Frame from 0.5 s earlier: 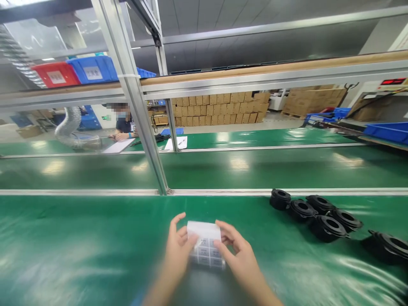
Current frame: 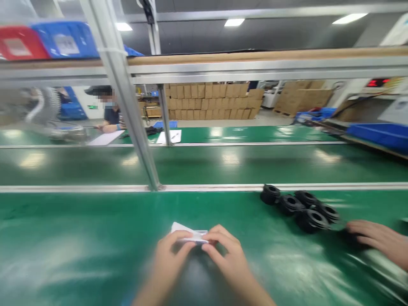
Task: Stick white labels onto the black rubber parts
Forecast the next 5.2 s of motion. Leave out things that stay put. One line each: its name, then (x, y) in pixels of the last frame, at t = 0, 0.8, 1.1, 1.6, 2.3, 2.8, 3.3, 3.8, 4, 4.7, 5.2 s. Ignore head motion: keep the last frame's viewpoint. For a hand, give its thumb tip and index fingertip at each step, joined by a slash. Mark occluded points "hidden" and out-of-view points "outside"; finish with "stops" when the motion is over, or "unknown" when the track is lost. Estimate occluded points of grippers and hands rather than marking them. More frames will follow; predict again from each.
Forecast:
white label sheet: (191, 235) (193, 235) (190, 236) (189, 234) (193, 251) (193, 256) (193, 246) (195, 249) (195, 249) (193, 255) (158, 211)
black cylindrical rubber part: (290, 205) (241, 211) (214, 215) (216, 216) stops
black cylindrical rubber part: (270, 195) (223, 203) (201, 211) stops
small white label: hidden hidden hidden hidden hidden hidden (205, 214) (201, 220) (203, 218) (213, 202) (220, 193)
left hand: (192, 241)/(191, 238) (193, 237)/(192, 232) (190, 238)/(190, 229) (189, 241)/(190, 239) (194, 241)/(194, 248) (197, 246)/(195, 254) (194, 243)/(192, 241) (193, 240)/(190, 246) (193, 240)/(190, 246) (196, 245)/(191, 253) (155, 209)/(156, 209)
right hand: (206, 239)/(203, 234) (221, 210)/(223, 193) (206, 215)/(205, 199) (205, 240)/(203, 244) (204, 237)/(203, 245) (213, 247)/(208, 251) (206, 239)/(210, 221) (204, 239)/(206, 225) (204, 238)/(207, 225) (211, 250)/(207, 248) (216, 219)/(223, 194)

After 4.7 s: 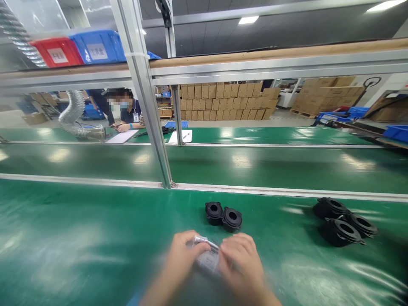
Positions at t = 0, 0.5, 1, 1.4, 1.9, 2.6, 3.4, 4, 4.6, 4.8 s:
white label sheet: (207, 254) (171, 207) (175, 217) (171, 216) stops
black cylindrical rubber part: (231, 218) (232, 220) (251, 229) (226, 241) (222, 243) (208, 228) (208, 232) stops
small white label: (228, 204) (235, 195) (249, 202) (226, 199) (226, 204) (233, 208) (221, 213) stops
small white label: hidden hidden (237, 206) (223, 209) (222, 212) (228, 226) (216, 242) stops
left hand: (210, 245)/(205, 252) (169, 206)/(170, 206) (184, 213)/(182, 209) (216, 230)/(226, 237) (217, 234)/(226, 237) (204, 222)/(208, 220) (207, 229)/(203, 215) (209, 231)/(206, 216) stops
right hand: (226, 252)/(222, 249) (230, 221)/(239, 196) (263, 216)/(250, 202) (223, 221)/(228, 202) (224, 229)/(228, 208) (235, 223)/(237, 214) (220, 235)/(226, 218) stops

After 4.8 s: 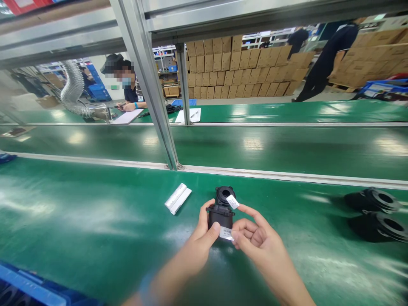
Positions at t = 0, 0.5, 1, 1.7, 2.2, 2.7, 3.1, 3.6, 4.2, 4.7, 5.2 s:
black cylindrical rubber part: (220, 222) (220, 222) (217, 220) (216, 224) (203, 218) (221, 238) (220, 245) stops
black cylindrical rubber part: (224, 196) (224, 196) (224, 196) (224, 196) (224, 196) (248, 199) (242, 211) (213, 213) (213, 213) (213, 215) (216, 220)
small white label: (233, 201) (232, 202) (239, 191) (236, 191) (250, 179) (243, 185) (238, 189) (231, 183) (226, 191) (227, 224) (221, 230)
small white label: (226, 233) (226, 234) (219, 226) (216, 230) (212, 228) hidden hidden hidden hidden hidden hidden
left hand: (218, 220)/(215, 202) (222, 223)/(215, 203) (215, 215)/(215, 202) (217, 223)/(218, 202) (211, 225)/(204, 203) (220, 258)/(224, 228) (208, 211)/(212, 208) (209, 213)/(213, 203) (205, 208)/(215, 201) (209, 214)/(206, 194) (212, 219)/(209, 196)
right hand: (233, 226)/(236, 207) (231, 227)/(236, 208) (232, 233)/(241, 199) (227, 235)/(238, 197) (226, 218)/(246, 183) (263, 195)/(252, 188) (261, 204)/(241, 196) (223, 213)/(231, 188) (227, 224)/(231, 197) (232, 221)/(231, 229) (226, 228)/(228, 238)

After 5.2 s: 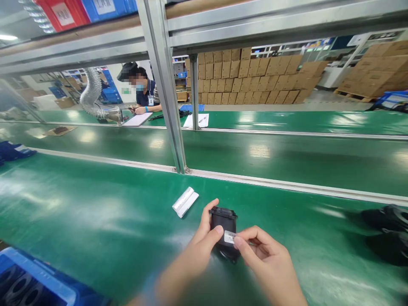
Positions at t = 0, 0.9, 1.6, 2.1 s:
small white label: (230, 237) (229, 237) (227, 235) (220, 231)
left hand: (222, 225)/(218, 201) (222, 228)/(218, 203) (222, 225)/(214, 200) (216, 218)/(215, 201)
right hand: (235, 235)/(237, 246) (234, 236)/(235, 246) (237, 235)/(231, 232) (240, 232)/(236, 221)

